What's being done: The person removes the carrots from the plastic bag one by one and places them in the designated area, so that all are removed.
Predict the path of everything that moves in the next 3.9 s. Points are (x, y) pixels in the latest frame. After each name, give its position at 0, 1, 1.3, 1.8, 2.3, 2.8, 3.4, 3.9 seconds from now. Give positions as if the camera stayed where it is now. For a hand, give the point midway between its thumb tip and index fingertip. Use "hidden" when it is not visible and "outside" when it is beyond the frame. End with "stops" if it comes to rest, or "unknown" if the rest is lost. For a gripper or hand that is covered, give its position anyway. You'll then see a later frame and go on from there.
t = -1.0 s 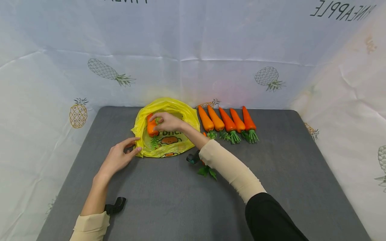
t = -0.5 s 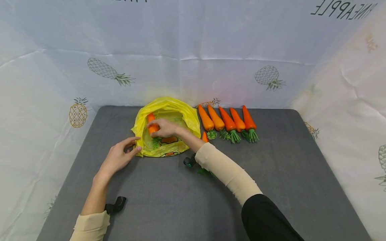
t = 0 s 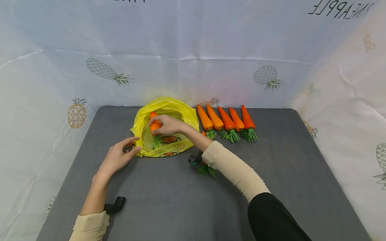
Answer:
orange toy carrot with green leaves: (155, 125) (166, 129) (174, 126) (199, 122) (216, 128) (225, 141) (223, 153) hidden
right hand: (148, 129) (162, 136) (171, 133) (198, 131) (215, 139) (224, 148) (223, 160) unknown

